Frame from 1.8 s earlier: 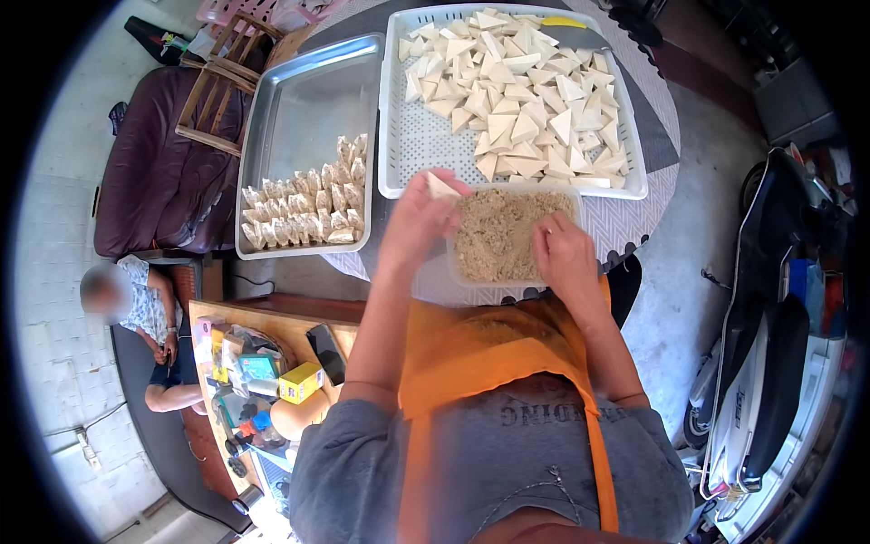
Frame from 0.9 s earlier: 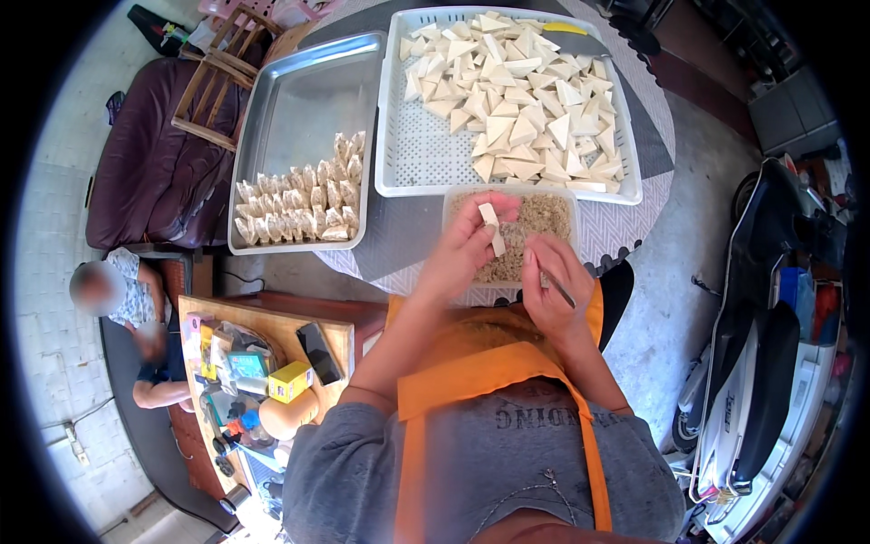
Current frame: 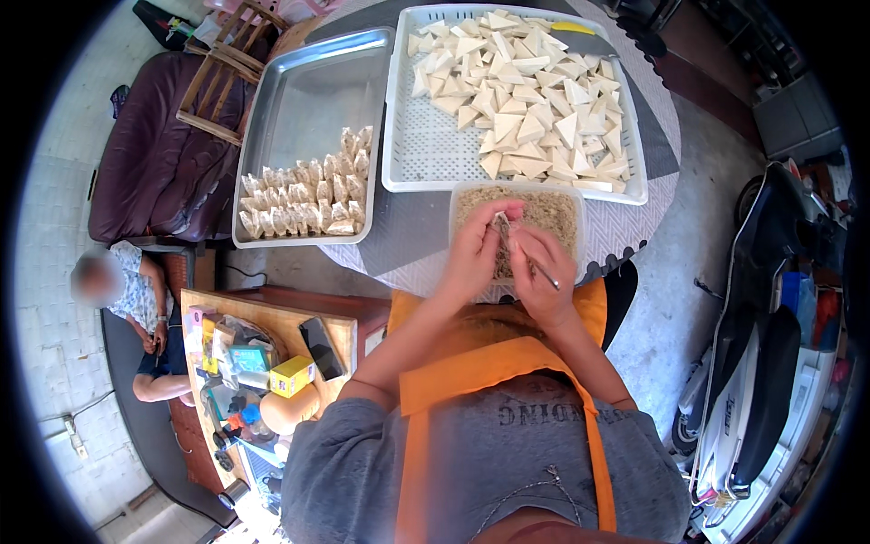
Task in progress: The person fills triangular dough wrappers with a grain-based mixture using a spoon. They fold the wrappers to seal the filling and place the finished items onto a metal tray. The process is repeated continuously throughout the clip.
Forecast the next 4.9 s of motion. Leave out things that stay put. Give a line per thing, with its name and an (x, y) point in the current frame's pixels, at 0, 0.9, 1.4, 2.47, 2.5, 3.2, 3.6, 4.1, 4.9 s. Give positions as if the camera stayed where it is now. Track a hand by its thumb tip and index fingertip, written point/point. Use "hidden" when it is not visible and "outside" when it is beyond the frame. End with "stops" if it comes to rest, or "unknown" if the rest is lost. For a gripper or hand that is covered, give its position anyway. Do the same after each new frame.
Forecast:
metal spoon: (533, 262) (546, 222) (556, 225) (563, 234) (562, 238) (565, 226) (536, 227) (555, 235) (552, 241)
triangular dough wrapper: (500, 224) (472, 214) (509, 226) (518, 220) (518, 220) (497, 225) (498, 233) (483, 210) (499, 219)
left hand: (491, 232)/(516, 205) (470, 217)/(487, 193) (505, 231)/(523, 205) (518, 215)/(521, 209) (516, 214)/(519, 209) (492, 205)/(507, 207) (476, 198)/(506, 207) (448, 178)/(494, 192) (482, 186)/(507, 194)
right hand: (515, 246)/(517, 235) (544, 214)/(535, 220) (538, 222)/(538, 221) (548, 226)/(548, 227) (548, 228)/(549, 227) (564, 221)/(558, 222) (523, 224)/(522, 225) (551, 229)/(545, 233) (544, 237)/(543, 242)

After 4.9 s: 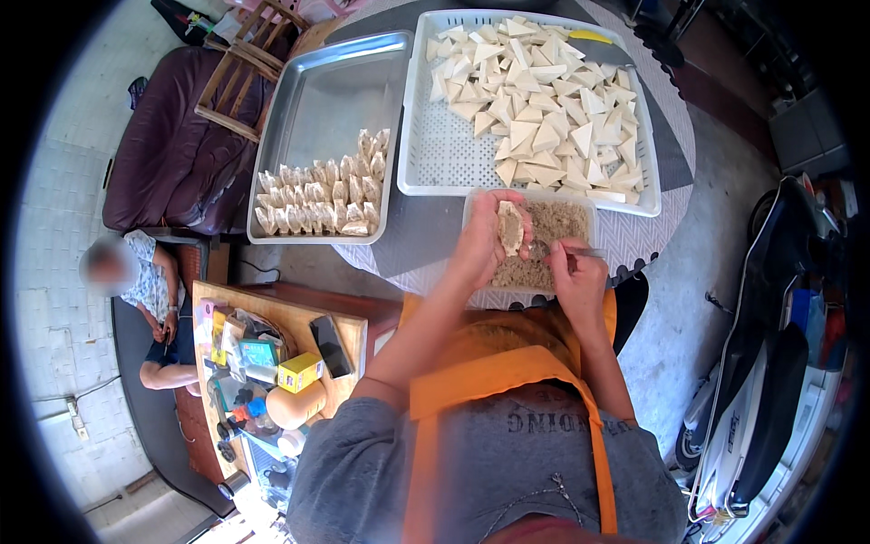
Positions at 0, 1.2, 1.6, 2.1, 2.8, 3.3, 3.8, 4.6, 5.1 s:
metal spoon: (563, 250) (559, 252) (556, 255) (553, 253) (558, 254) (583, 250) (559, 269) (554, 248) (559, 225)
triangular dough wrapper: (510, 227) (349, 144) stops
triangular dough wrapper: hidden hidden hidden hidden (465, 134) (524, 217) (514, 219) (507, 236) (477, 213)
left hand: (495, 193)/(519, 202) (359, 135)/(360, 133) (349, 127)/(350, 132) (463, 119)/(457, 112) (482, 147)/(461, 108) (528, 228)/(534, 201) (516, 223)/(527, 191) (502, 242)/(524, 214) (481, 224)/(493, 189)
right hand: (555, 246)/(554, 251) (559, 247)/(557, 251) (553, 247)/(554, 252) (549, 249)/(549, 251) (557, 247)/(558, 251) (572, 240)/(573, 235) (550, 253)/(553, 244) (547, 242)/(544, 237) (553, 220)/(545, 223)

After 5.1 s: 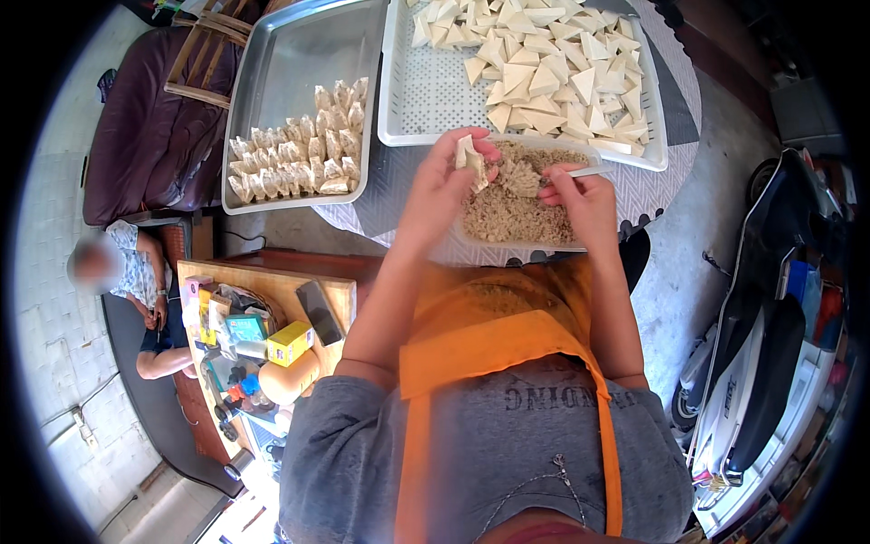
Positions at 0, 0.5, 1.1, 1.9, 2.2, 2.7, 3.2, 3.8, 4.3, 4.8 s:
metal spoon: (560, 175) (576, 188) (607, 187) (598, 191) (557, 189) (551, 186) (586, 189) (573, 196) stops
triangular dough wrapper: (470, 162) (522, 180) (508, 169) (514, 184) (510, 183) (502, 185) (504, 180) (514, 183) (374, 109) (308, 86)
left hand: (475, 174)/(487, 136) (516, 194)/(534, 159) (514, 166)/(519, 151) (518, 166)/(532, 167) (495, 149)/(524, 162) (479, 146)/(516, 159) (473, 135)/(513, 168) (494, 140)/(521, 168) (471, 132)/(486, 168) (315, 78)/(316, 75)
right hand: (554, 170)/(545, 173) (560, 184)/(560, 185) (604, 178)/(596, 183) (595, 182)/(584, 184) (549, 184)/(545, 183) (544, 181)/(540, 178) (582, 184)/(573, 181) (566, 189)/(562, 191) stops

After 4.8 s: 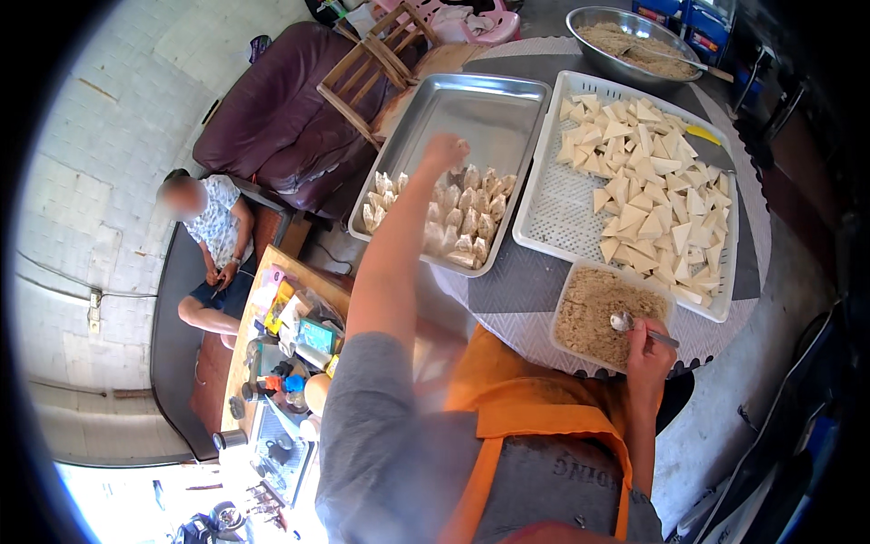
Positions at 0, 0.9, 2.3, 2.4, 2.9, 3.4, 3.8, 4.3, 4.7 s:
metal spoon: (642, 330) (639, 330) (626, 351) (625, 353) (617, 355) (628, 336) (629, 308) (656, 323) (636, 322)
triangular dough wrapper: (459, 159) (462, 179) stops
triangular dough wrapper: hidden hidden (597, 304) (597, 302) (612, 312) (593, 310) (581, 296) (606, 315) (612, 302)
left hand: (463, 152)/(464, 149) (563, 172)/(570, 168) (597, 311)/(611, 287) (596, 310)/(611, 286) (601, 320)/(624, 307) (592, 310)/(612, 300) (577, 300)/(599, 283) (603, 322)/(629, 302) (607, 306)/(622, 299)
right hand: (640, 325)/(638, 327) (639, 325)/(637, 327) (620, 340)/(626, 331) (618, 341)/(624, 332) (612, 334)/(619, 325) (621, 327)/(621, 320) (614, 308)/(612, 315) (647, 317)/(643, 315) (621, 316)/(623, 316)

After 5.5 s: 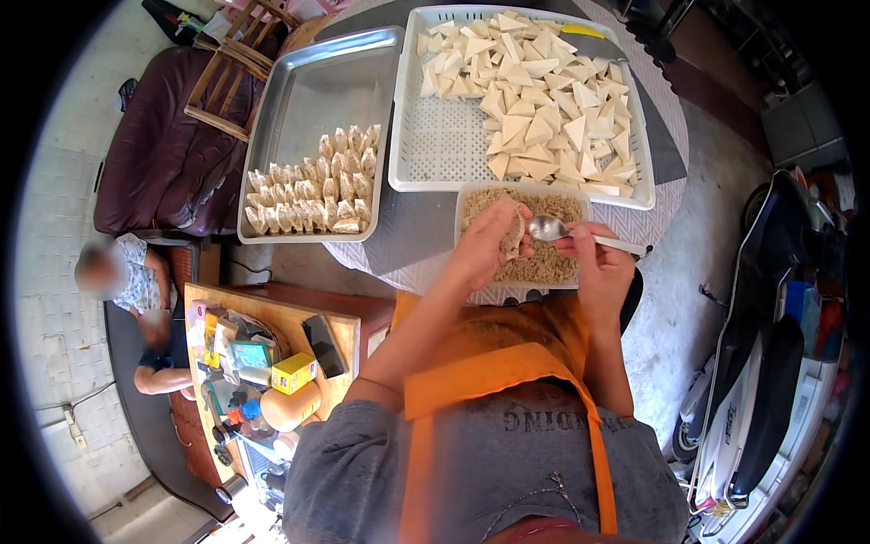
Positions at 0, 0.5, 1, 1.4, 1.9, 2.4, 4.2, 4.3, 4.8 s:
metal spoon: (582, 235) (547, 229) (567, 234) (564, 241) stops
triangular dough wrapper: (513, 235) (507, 235) (486, 212) (493, 219) (501, 227) (498, 238) (329, 91) (315, 100) (311, 158)
left hand: (510, 206)/(527, 214) (497, 199)/(525, 213) (469, 181)/(501, 201) (517, 202)/(514, 243) (501, 189)/(515, 216) (505, 202)/(515, 222) (360, 95)/(373, 115) (329, 95)/(338, 105) (320, 147)/(325, 146)
right hand: (577, 229)/(570, 229) (542, 222)/(538, 222) (562, 231)/(554, 231) (554, 235)/(551, 237) (551, 236)/(550, 239) (551, 239)/(552, 240) (568, 235)/(565, 243) (563, 234)/(559, 243) (562, 236)/(559, 242)

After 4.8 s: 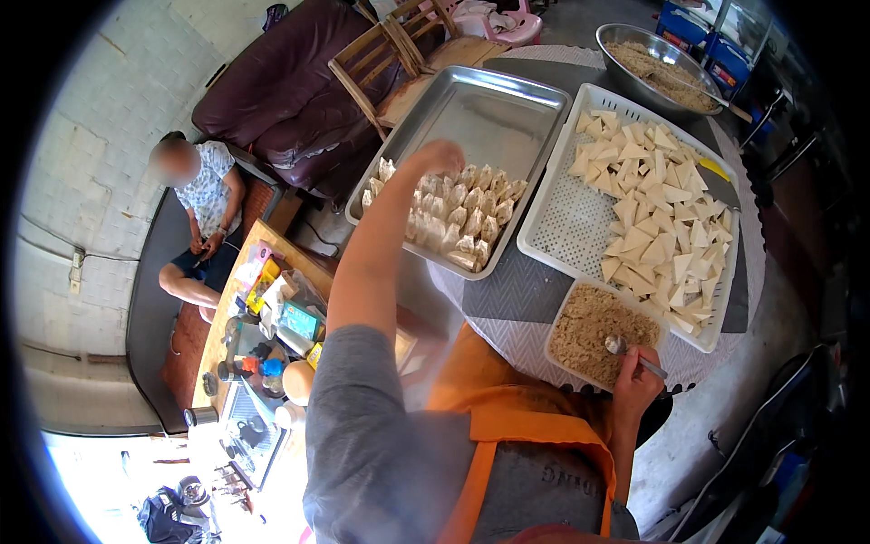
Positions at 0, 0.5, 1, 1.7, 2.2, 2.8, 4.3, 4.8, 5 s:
metal spoon: (633, 356) (630, 356) (629, 354) (634, 360) (614, 370) (616, 363) (646, 352) (661, 361) (643, 346)
triangular dough wrapper: hidden hidden hidden (589, 314) (602, 325) (595, 335) (604, 319) (600, 330) (591, 326)
left hand: (456, 168)/(460, 169) (504, 138)/(500, 136) (611, 204)/(608, 192) (592, 318)/(608, 295) (593, 330)/(623, 312) (593, 333)/(614, 323) (604, 320)/(612, 317) (610, 324)/(614, 327) (602, 300)/(606, 311)
right hand: (635, 350)/(630, 354) (630, 350)/(629, 353) (628, 350)/(628, 352) (633, 355)/(637, 347) (610, 365)/(620, 353) (607, 354)/(614, 343) (637, 344)/(637, 349) (662, 355)/(656, 347) (634, 344)/(632, 345)

